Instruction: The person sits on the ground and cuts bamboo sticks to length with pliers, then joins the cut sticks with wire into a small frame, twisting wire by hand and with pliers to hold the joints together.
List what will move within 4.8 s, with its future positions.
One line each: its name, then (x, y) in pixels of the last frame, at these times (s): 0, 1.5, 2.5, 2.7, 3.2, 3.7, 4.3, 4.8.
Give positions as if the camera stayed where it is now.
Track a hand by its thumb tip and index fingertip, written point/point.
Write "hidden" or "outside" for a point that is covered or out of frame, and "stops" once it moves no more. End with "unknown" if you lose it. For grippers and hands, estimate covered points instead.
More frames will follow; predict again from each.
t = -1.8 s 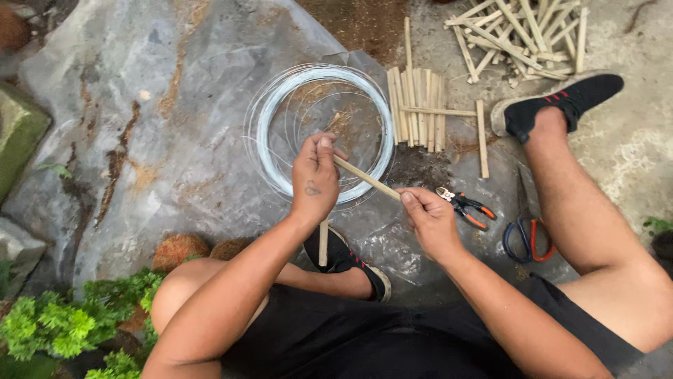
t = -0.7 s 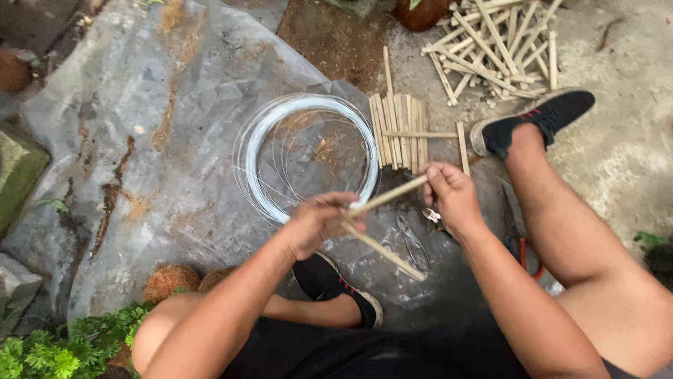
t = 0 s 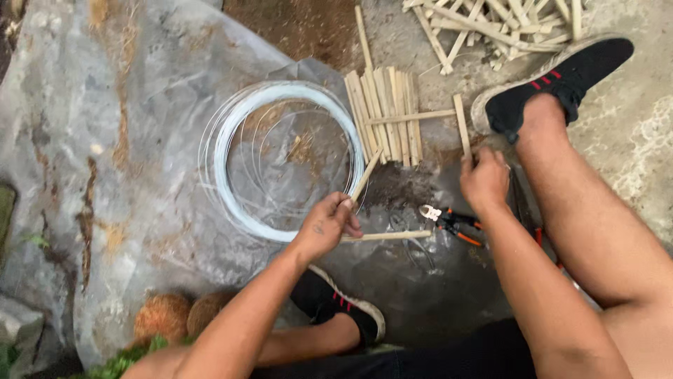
pair of bamboo sticks joined at one end: (375, 208) (323, 269) (318, 256) stops
single bamboo stick: (464, 135) (349, 213) (335, 211) stops
left hand: (348, 202)/(355, 208) (322, 193)/(320, 181) (291, 184)/(299, 190) (296, 183)/(304, 185) (298, 182)/(306, 183) (294, 182)/(304, 182) (290, 182)/(298, 187) (295, 184)/(301, 181)
right hand: (460, 146)/(470, 142) (382, 247)/(380, 242) (392, 243)/(382, 224) (392, 245)/(383, 224) (393, 246)/(382, 226) (391, 248)/(380, 228) (393, 240)/(380, 227) (394, 237)/(382, 226)

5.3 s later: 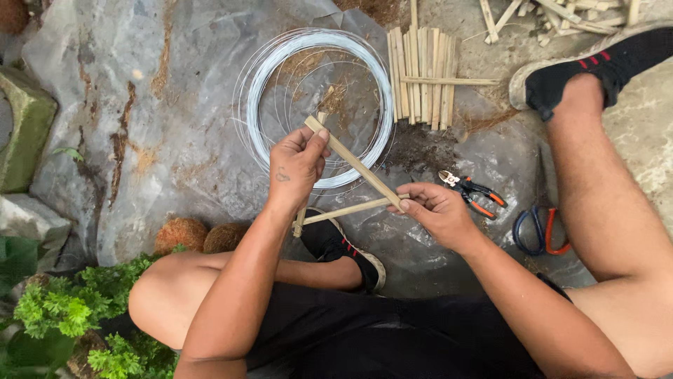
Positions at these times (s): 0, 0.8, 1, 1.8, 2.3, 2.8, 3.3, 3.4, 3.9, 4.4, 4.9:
pair of bamboo sticks joined at one end: (330, 207) (245, 196) (195, 177) (206, 160) (219, 189) (297, 188) (308, 189) (308, 186) (301, 135) (325, 155) (333, 157)
single bamboo stick: (355, 163) (250, 126) (180, 107) (203, 102) (240, 138) (321, 158) (336, 156) (335, 149) (320, 78) (351, 107) (359, 116)
left hand: (323, 132)/(328, 139) (194, 99)/(213, 106) (117, 88)/(143, 105) (162, 80)/(171, 88) (207, 102)/(214, 91) (320, 112)/(323, 114) (320, 106)/(328, 110) (314, 100)/(323, 102) (259, 45)/(278, 51) (295, 64)/(314, 74) (304, 71)/(319, 80)
right hand: (404, 203)/(396, 191) (388, 156)/(376, 142) (377, 160)/(378, 145) (315, 123)/(307, 124) (334, 165)/(328, 157) (329, 176)/(323, 159) (338, 165)/(334, 150) (347, 174)/(336, 154) (342, 189)/(326, 175) (324, 145)/(297, 144) (313, 152)/(311, 149)

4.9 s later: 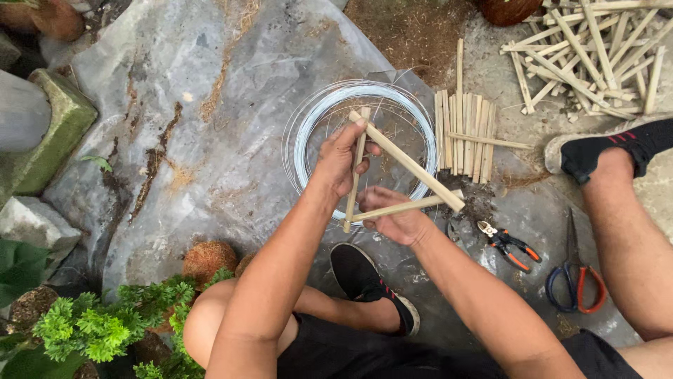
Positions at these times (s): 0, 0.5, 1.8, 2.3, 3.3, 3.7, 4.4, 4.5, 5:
pair of bamboo sticks joined at one end: (376, 196) (374, 195) (372, 303) (375, 280) (383, 308) (381, 310) (385, 307) stops
single bamboo stick: (407, 161) (405, 158) (418, 281) (408, 250) (423, 293) (419, 292) (423, 290) (422, 289) (428, 288)
left hand: (362, 116)/(373, 124) (360, 114)/(369, 123) (417, 244)/(415, 241) (396, 211)/(400, 203) (423, 245)/(426, 245) (416, 230)/(420, 237) (419, 233)/(420, 238) (419, 233)/(421, 237) (429, 247)/(433, 242)
right hand: (362, 189)/(357, 186) (356, 178)/(363, 166) (478, 219)/(467, 210) (417, 262)/(411, 255) (518, 198)/(473, 188) (474, 231)/(455, 234) (487, 204)/(476, 203) (491, 204)/(480, 203) (516, 223)/(499, 214)

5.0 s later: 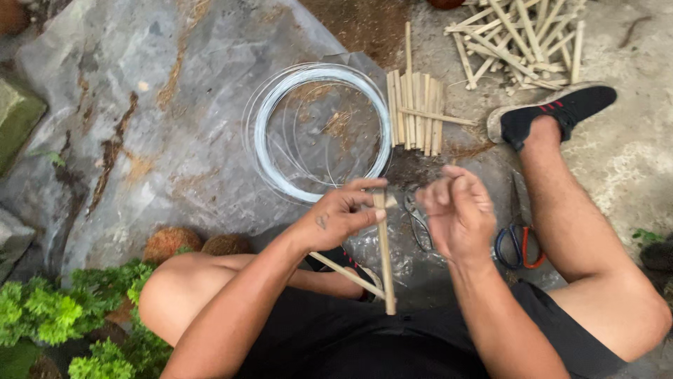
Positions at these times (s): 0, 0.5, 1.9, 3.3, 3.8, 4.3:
pair of bamboo sticks joined at one end: (347, 273) (334, 295) (345, 304) (350, 312) (357, 311) (351, 313)
single bamboo stick: (385, 253) (373, 274) (379, 275) (380, 281) stops
left hand: (383, 213)/(389, 211) (380, 238)/(383, 235) (381, 231)/(380, 237) (384, 240)/(378, 240) (388, 243)/(388, 241) (381, 239)/(380, 239)
right hand: (461, 186)/(445, 179) (395, 240)/(390, 217) (404, 225)/(398, 233) (393, 236)/(398, 240) (405, 244)/(401, 235) (399, 244)/(395, 236)

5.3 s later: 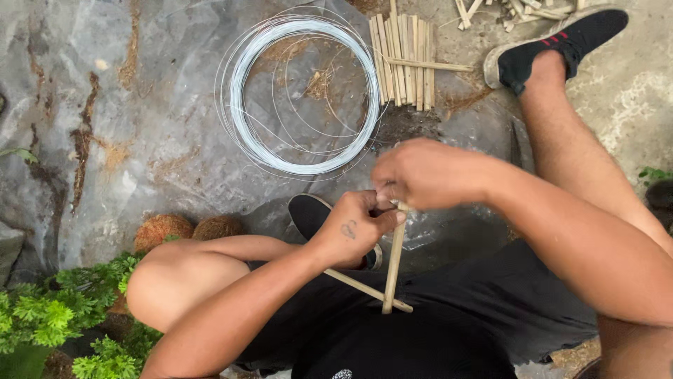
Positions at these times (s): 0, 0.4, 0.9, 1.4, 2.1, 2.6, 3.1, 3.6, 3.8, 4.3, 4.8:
pair of bamboo sticks joined at one end: (364, 287) (371, 287) (368, 288) (364, 289) (356, 288) (364, 288) (362, 286) (359, 224) (361, 196) (295, 213) (292, 145)
single bamboo stick: (395, 258) (399, 256) (398, 258) (392, 263) (386, 257) (389, 256) (387, 249) (365, 191) (367, 174) (365, 156) (342, 135)
left hand: (402, 217)/(401, 215) (408, 215)/(402, 214) (403, 222)/(403, 218) (395, 228)/(397, 226) (389, 218)/(388, 222) (393, 217)/(394, 213) (385, 208)/(387, 203) (362, 177)/(368, 161) (365, 171)/(367, 157) (360, 156)/(359, 137) (343, 151)/(355, 129)
right hand: (383, 200)/(390, 190) (418, 212)/(417, 208) (428, 234)/(425, 234) (422, 231)/(419, 231) (378, 202)/(379, 196) (411, 222)/(406, 217) (398, 221)/(401, 216) (367, 177)/(379, 178) (370, 173)/(382, 171) (370, 141)/(374, 142) (367, 142)/(357, 142)

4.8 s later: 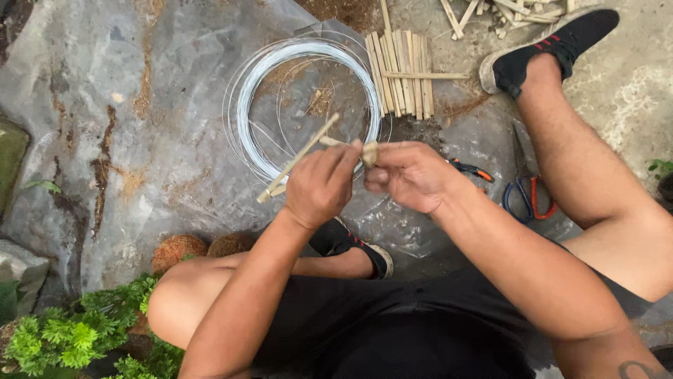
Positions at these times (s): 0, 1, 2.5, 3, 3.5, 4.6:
pair of bamboo sticks joined at one end: (298, 160) (334, 158) (275, 173) (273, 172) (329, 154) (342, 230)
single bamboo stick: (345, 147) (333, 147) (316, 138) (314, 137) (325, 138) (364, 183)
orange and black cutting pliers: (465, 171) (459, 160) (367, 195) (369, 195) (401, 170) (479, 168)
left hand: (347, 163)/(357, 140) (328, 138)/(322, 124) (340, 158)/(342, 124) (341, 162)/(345, 126) (323, 133)/(317, 118) (342, 153)/(346, 153)
right hand: (370, 152)/(360, 153) (444, 159)/(439, 158) (373, 213)/(350, 199) (378, 217)/(355, 203) (394, 191)/(388, 171) (387, 236)/(383, 222)

